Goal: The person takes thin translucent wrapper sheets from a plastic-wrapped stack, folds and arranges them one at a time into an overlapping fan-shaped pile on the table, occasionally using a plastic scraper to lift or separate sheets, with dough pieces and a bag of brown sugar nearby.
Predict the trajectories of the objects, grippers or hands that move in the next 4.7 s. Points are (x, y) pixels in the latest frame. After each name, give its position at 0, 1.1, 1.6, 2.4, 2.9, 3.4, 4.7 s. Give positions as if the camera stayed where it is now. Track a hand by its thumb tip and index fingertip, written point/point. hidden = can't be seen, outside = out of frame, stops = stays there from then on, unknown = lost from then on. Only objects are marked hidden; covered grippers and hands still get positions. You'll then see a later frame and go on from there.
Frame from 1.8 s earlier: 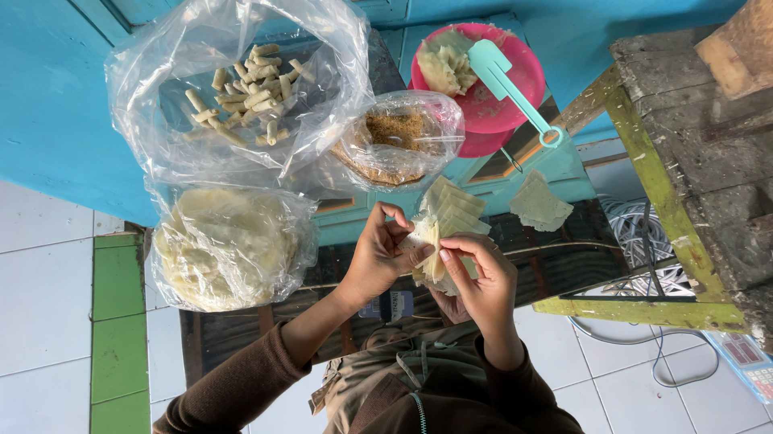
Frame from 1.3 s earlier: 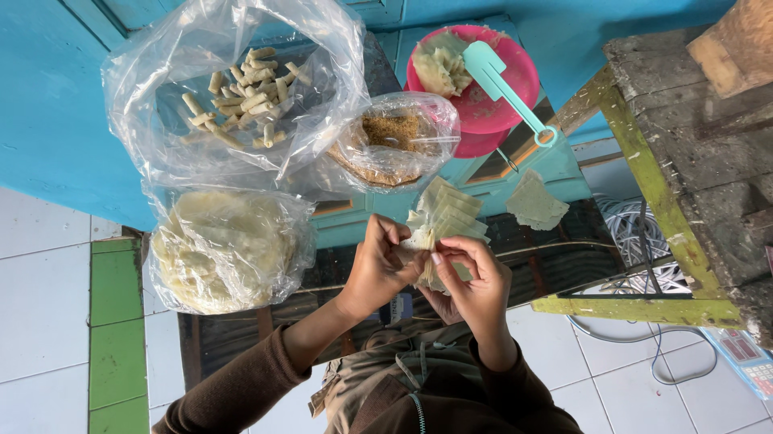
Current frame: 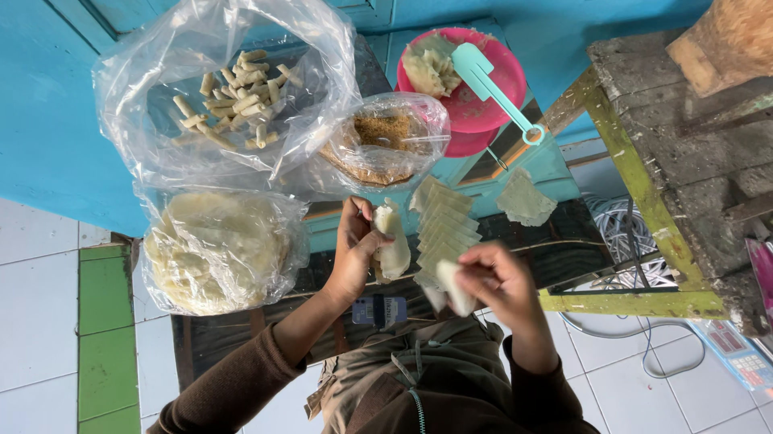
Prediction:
bunch of translucent wrapper sheets: (390, 239) (416, 250) (415, 253) (388, 246) (398, 260) (515, 231) (502, 218)
single translucent wrapper sheet: (455, 287) (440, 302) (440, 302) hidden hidden hidden hidden
single translucent wrapper sheet: hidden (433, 265) (431, 271) (443, 305) (433, 300) stops
left hand: (384, 238)/(367, 219) (423, 261)/(396, 238) (421, 265)/(393, 243) (385, 243)/(358, 230) (401, 257)/(374, 241) (424, 282)/(415, 253) (409, 268)/(409, 257)
right hand: (464, 271)/(468, 252) (444, 269)/(442, 256) (437, 273)/(441, 258) (460, 304)/(461, 289) (421, 311)/(442, 268) (540, 242)/(542, 210) (476, 91)/(492, 80)

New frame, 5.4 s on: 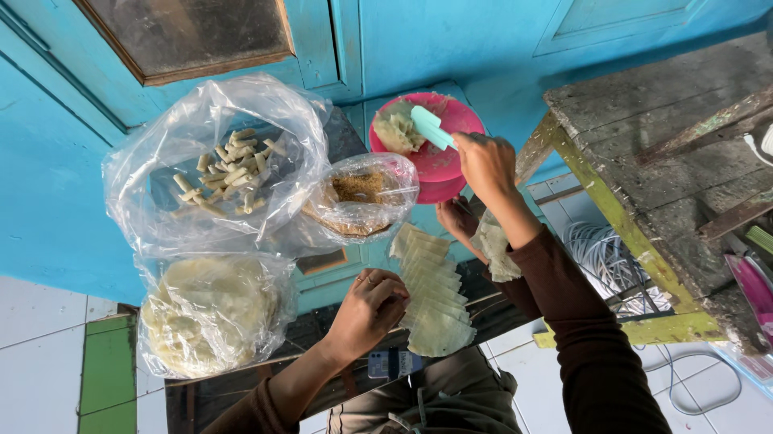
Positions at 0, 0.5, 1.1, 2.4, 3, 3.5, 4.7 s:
mint green plastic spatula: (444, 137) (437, 143) (454, 125) (454, 320) (454, 318) (459, 306) (464, 303)
left hand: (405, 304)/(402, 296) (399, 306)/(396, 298) (400, 306)/(397, 297) (413, 345)/(390, 274) (414, 342)/(391, 273) stops
right hand: (452, 135)/(448, 127) (444, 135)/(440, 134) (463, 122)/(463, 118) (489, 324)/(477, 310) (486, 321)/(472, 309) (490, 307)/(470, 300) (486, 300)/(480, 288)

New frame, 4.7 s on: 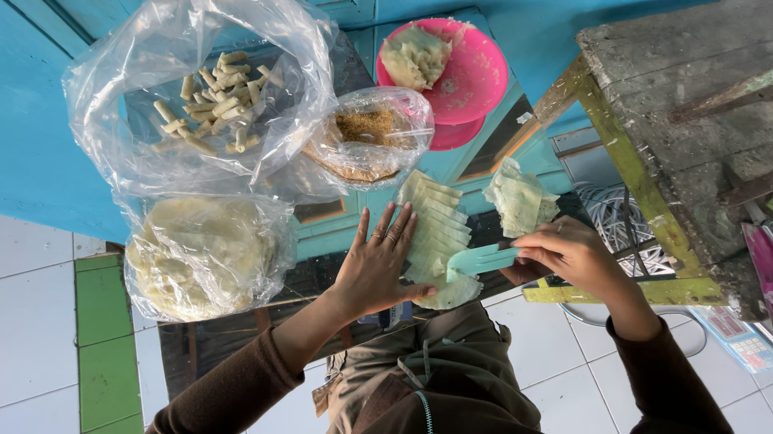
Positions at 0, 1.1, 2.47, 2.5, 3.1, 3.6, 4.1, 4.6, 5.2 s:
mint green plastic spatula: (495, 257) (465, 220) (465, 59) (464, 60) (474, 91) (487, 192) (471, 216) (473, 215) (483, 199)
left hand: (435, 294)/(411, 215) (436, 291)/(405, 212) (431, 282)/(402, 207) (430, 282)/(402, 206) (429, 280)/(402, 208) (430, 280)/(403, 208) (427, 261)/(407, 207) (415, 248)/(406, 207) (418, 251)/(415, 227)
right hand: (523, 255)/(519, 241) (491, 218)/(488, 208) (482, 57)/(474, 45) (479, 56)/(472, 44) (488, 89)/(485, 79) (519, 200)/(513, 187) (514, 222)/(499, 212) (512, 220)/(499, 213) (518, 202)/(509, 193)

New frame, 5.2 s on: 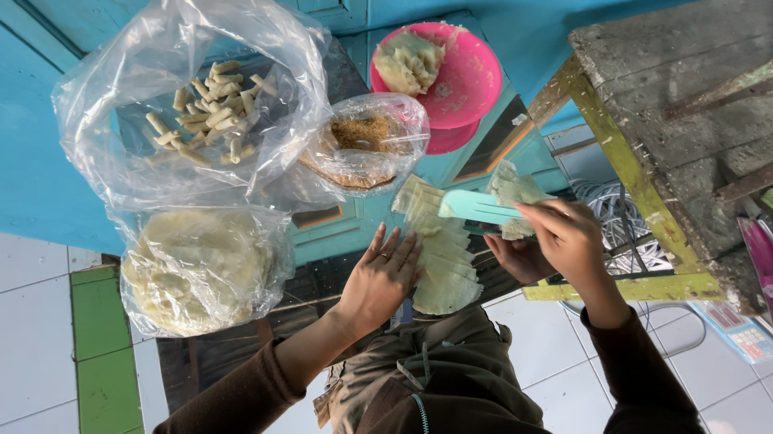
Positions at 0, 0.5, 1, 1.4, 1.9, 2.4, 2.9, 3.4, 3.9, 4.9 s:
mint green plastic spatula: (492, 210) (460, 209) (450, 180) (455, 169) (466, 178) (453, 166) (476, 155) (458, 173) (463, 183) (466, 49)
left hand: (420, 271)/(416, 243) (420, 268)/(416, 243) (419, 267)/(418, 236) (422, 255)/(405, 207) stops
right hand: (532, 212)/(522, 203) (498, 204)/(479, 195) (488, 176)/(470, 168) (489, 166)/(471, 155) (508, 178)/(489, 163) (474, 167)/(455, 156) (513, 147)/(491, 134) (479, 167)/(462, 161) (490, 176)/(473, 173) (473, 44)/(461, 24)

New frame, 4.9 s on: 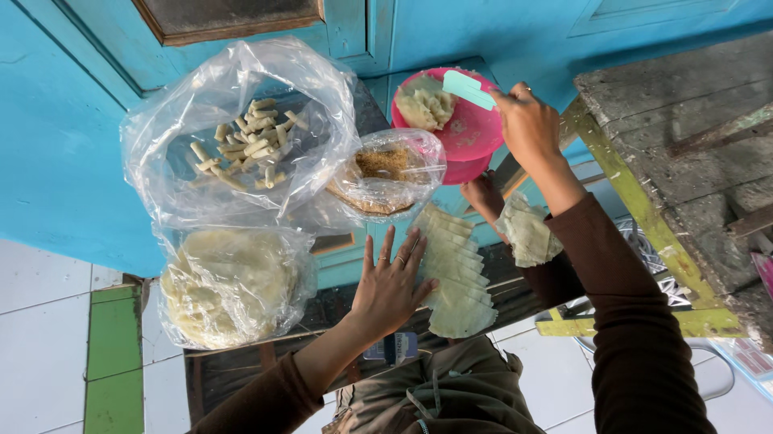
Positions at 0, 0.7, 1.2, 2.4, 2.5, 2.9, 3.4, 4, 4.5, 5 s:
mint green plastic spatula: (481, 94) (490, 149) (478, 230) (466, 195) (474, 206) (489, 211) (503, 238) (504, 274) (486, 287) (511, 279)
left hand: (436, 282)/(421, 236) (435, 283)/(420, 238) (426, 279)/(421, 239) (427, 277)/(417, 239) (427, 276)/(417, 239) (431, 280)/(417, 239) (442, 294)/(418, 239) (439, 291)/(417, 239) (449, 316)/(417, 241) (449, 318)/(417, 240)
right hand: (487, 90)/(476, 72) (509, 161)/(505, 143) (507, 225)/(489, 220) (487, 198)/(473, 183) (491, 209)/(477, 194) (510, 219)/(498, 201) (524, 251)/(513, 233) (532, 287)/(521, 264) (516, 298)/(503, 278) (534, 293)/(527, 270)

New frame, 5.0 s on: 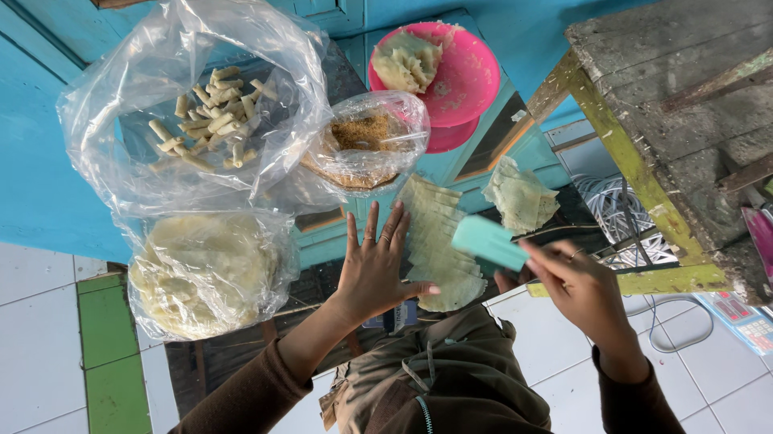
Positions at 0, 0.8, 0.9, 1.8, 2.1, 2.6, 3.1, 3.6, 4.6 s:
mint green plastic spatula: (505, 250) (506, 263) (490, 271) (486, 84) (466, 79) (472, 82) stops
left hand: (439, 295)/(402, 213) (437, 302)/(401, 216) (437, 302)/(401, 216) (436, 297)/(401, 212) (437, 296)/(402, 212) (438, 294)/(404, 210) (441, 300)/(418, 286) (451, 304)/(426, 284) (433, 298)/(423, 279)
right hand: (529, 265)/(521, 241) (539, 282)/(525, 256) (520, 287)/(504, 262) (494, 99)/(493, 74) (468, 75)/(463, 54) (468, 137)/(469, 120) (421, 133)/(421, 113) (427, 132)/(420, 124) (425, 126)/(417, 117)

